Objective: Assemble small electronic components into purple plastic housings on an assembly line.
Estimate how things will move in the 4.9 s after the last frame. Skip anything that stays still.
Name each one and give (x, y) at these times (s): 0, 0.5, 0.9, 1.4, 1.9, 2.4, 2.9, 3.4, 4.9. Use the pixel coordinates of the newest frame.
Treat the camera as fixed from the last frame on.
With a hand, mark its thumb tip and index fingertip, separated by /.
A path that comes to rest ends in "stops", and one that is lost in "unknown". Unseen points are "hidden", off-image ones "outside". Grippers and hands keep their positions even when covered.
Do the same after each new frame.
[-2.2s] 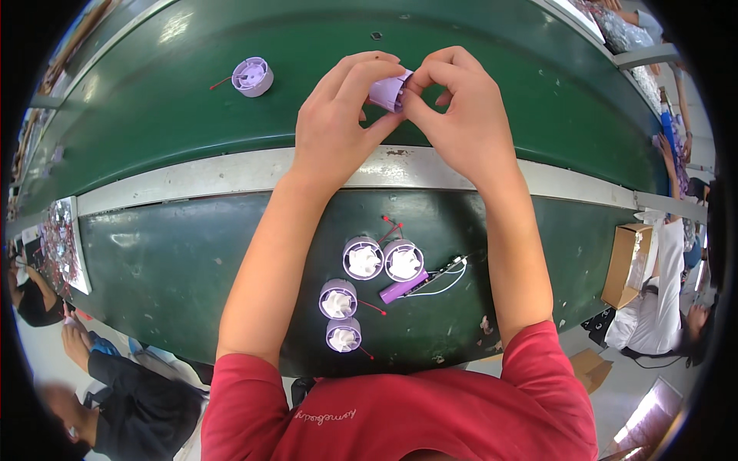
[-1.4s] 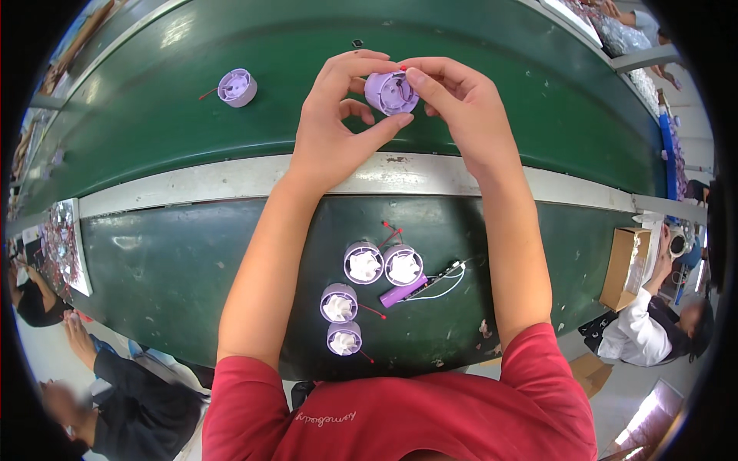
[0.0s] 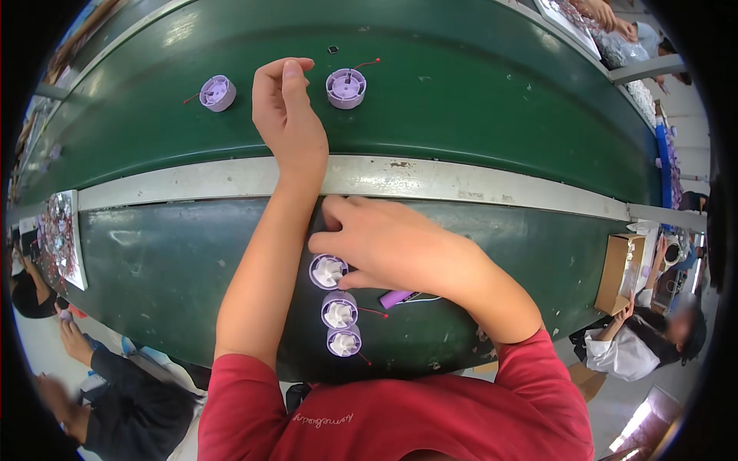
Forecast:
purple fan housing with red wire: (329, 271) (384, 123) (379, 83) (385, 91) (390, 103) (388, 113) (386, 99) (367, 86) (265, 99)
purple fan housing with red wire: (402, 267) (402, 267) (402, 267) (402, 267) (402, 267) (402, 267) (402, 267) (402, 267) (396, 107)
left hand: (291, 60)/(305, 64) (324, 66)/(342, 72) (380, 83)/(382, 53) (364, 71)/(396, 62) (362, 64)/(407, 84) (362, 69)/(405, 109) (368, 71)/(395, 86) (386, 79)/(369, 68) (387, 84)/(421, 71)
right hand: (349, 280)/(329, 244) (389, 151)/(393, 116) (414, 109)/(420, 67) (421, 121)/(410, 103) (424, 105)/(414, 94) (415, 109)/(406, 98) (406, 107)/(405, 82) (425, 88)/(431, 78) (420, 115)/(423, 50)

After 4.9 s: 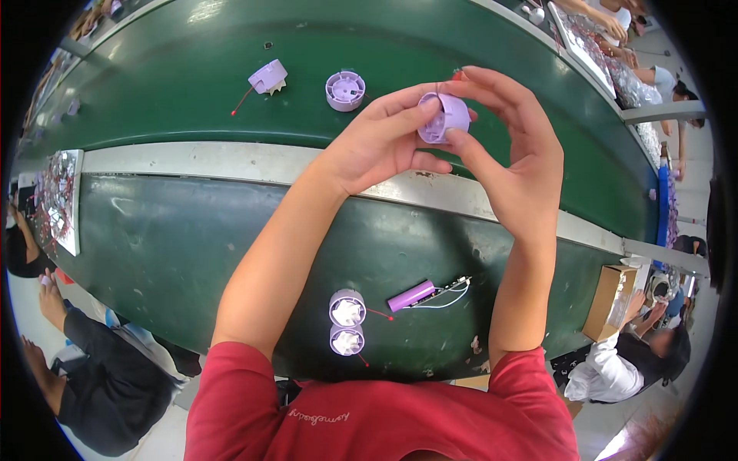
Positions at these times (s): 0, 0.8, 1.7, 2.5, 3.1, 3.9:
purple fan housing with red wire: (443, 119) (453, 119) (458, 105) (451, 109) (455, 128) (448, 119)
left hand: (430, 95)/(457, 88) (440, 112)/(455, 88) (423, 100)/(433, 74) (434, 113)/(435, 88) (446, 135)/(443, 99) (429, 110)/(436, 89)
right hand: (457, 130)/(471, 71) (490, 96)/(482, 86) (467, 106)/(469, 94) (455, 111)/(465, 104) (457, 118)/(459, 104) (462, 117)/(465, 115)

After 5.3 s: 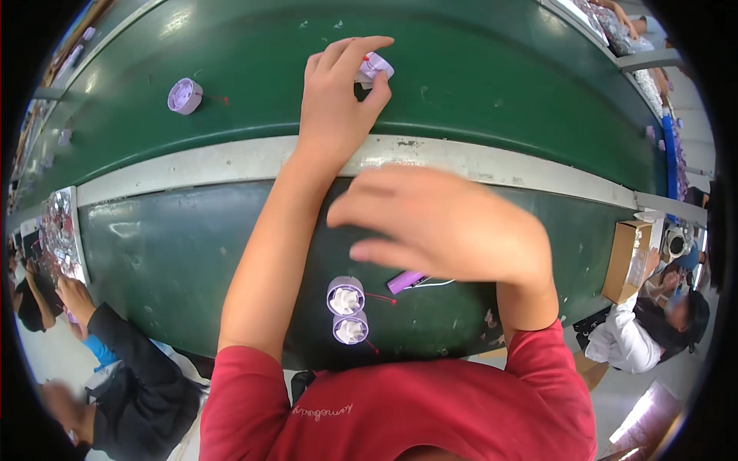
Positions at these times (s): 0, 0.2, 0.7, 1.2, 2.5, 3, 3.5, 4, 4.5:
purple fan housing with red wire: (372, 70) (351, 54) (337, 51) (177, 79) stops
purple fan housing with red wire: (345, 296) (342, 297) (353, 240) (447, 75) (426, 80) (422, 80) (424, 90) (419, 82) (426, 92)
left hand: (384, 76)/(384, 53) (358, 66)/(353, 53) (355, 58)/(341, 50) (427, 107)/(425, 53) (415, 80)/(425, 41) (418, 89)/(417, 50) (426, 99)/(422, 62) (425, 93)/(419, 57) (431, 104)/(420, 63)
right hand: (369, 250)/(349, 219) (372, 307)/(329, 299) (383, 252)/(353, 216) (441, 100)/(448, 53) (479, 50)/(480, 33) (455, 66)/(454, 45) (447, 76)/(456, 56) (446, 76)/(447, 51) (449, 70)/(452, 59)

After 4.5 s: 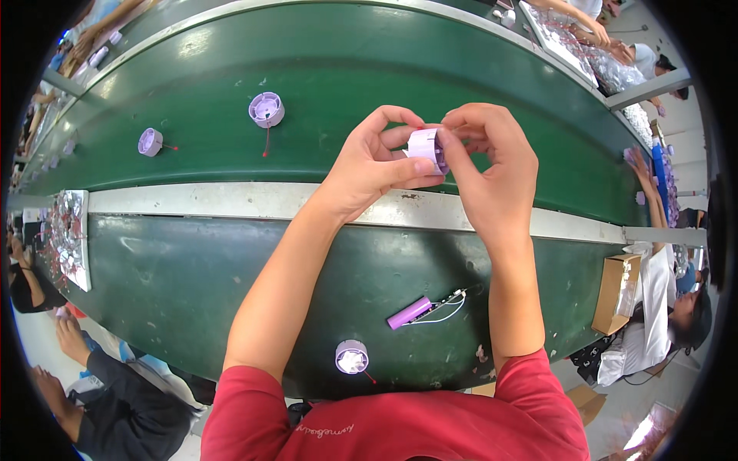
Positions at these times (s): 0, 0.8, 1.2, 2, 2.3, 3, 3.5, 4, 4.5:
purple fan housing with red wire: (428, 151) (441, 179) (444, 186) (375, 135) (371, 132) (357, 116) (342, 127) (250, 118) (250, 118)
purple fan housing with red wire: (351, 357) (351, 357) (351, 357) (351, 357) (351, 357) (369, 295) (388, 230) (442, 158) (425, 142)
left hand: (432, 160)/(423, 122) (448, 195)/(435, 144) (452, 203)/(440, 145) (386, 136)/(373, 121) (387, 134)/(370, 117) (384, 122)/(364, 110) (366, 110)/(357, 115) (444, 178)/(447, 123) (435, 161)/(413, 115)
right hand: (448, 130)/(451, 120) (445, 161)/(444, 158) (440, 160)/(443, 163) (396, 319)/(364, 277) (383, 349)/(339, 318) (344, 349)/(334, 337) (390, 250)/(381, 199) (470, 115)/(446, 127) (458, 117)/(452, 111)

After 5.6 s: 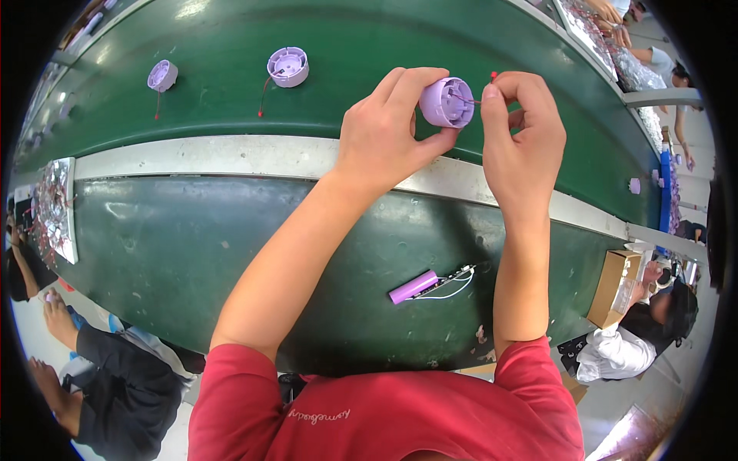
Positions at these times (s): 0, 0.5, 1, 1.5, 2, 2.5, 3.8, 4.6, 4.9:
purple fan housing with red wire: (446, 103) (447, 112) (446, 109) (449, 115) (454, 116) (447, 103) (437, 96) (362, 83) (335, 75)
left hand: (443, 125)/(442, 77) (439, 133)/(449, 86) (441, 134)/(447, 86) (442, 137)/(451, 94) (442, 139)/(452, 94) (448, 137)/(443, 86) (430, 125)/(416, 83) (375, 100)/(333, 60) (376, 93)/(346, 53)
right hand: (486, 91)/(486, 93) (462, 111)/(464, 114) (462, 108)/(465, 114) (465, 114)/(470, 122) (468, 110)/(478, 118) (455, 112)/(467, 81) (478, 84)/(473, 84) (504, 90)/(496, 88) (516, 94)/(510, 91)

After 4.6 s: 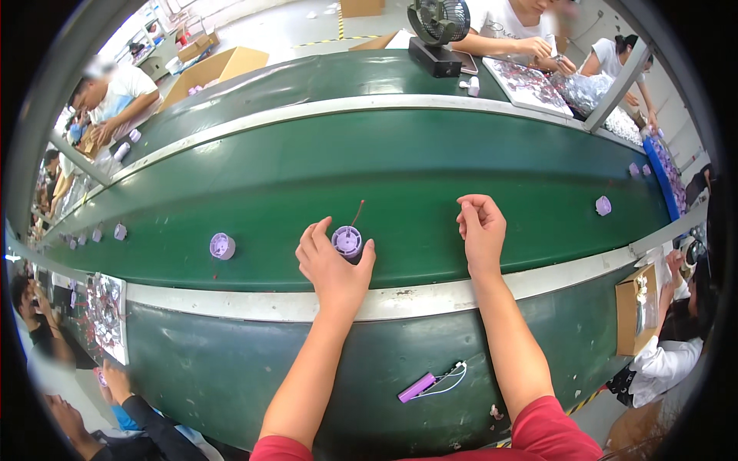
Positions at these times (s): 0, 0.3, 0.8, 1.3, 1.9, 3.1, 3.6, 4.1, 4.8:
purple fan housing with red wire: (346, 242) (322, 246) stops
left hand: (365, 245)/(327, 220) (363, 241)/(332, 217) (406, 271)/(391, 286) (404, 255)/(392, 271) (440, 313)/(427, 318) (372, 303)/(362, 315) (379, 304)/(369, 313) (380, 305)/(369, 316) (372, 306)/(365, 317)
right hand: (465, 200)/(459, 201) (475, 200)/(469, 200) (518, 255)/(515, 251) (528, 309)/(533, 303) (547, 279)/(549, 286) unknown

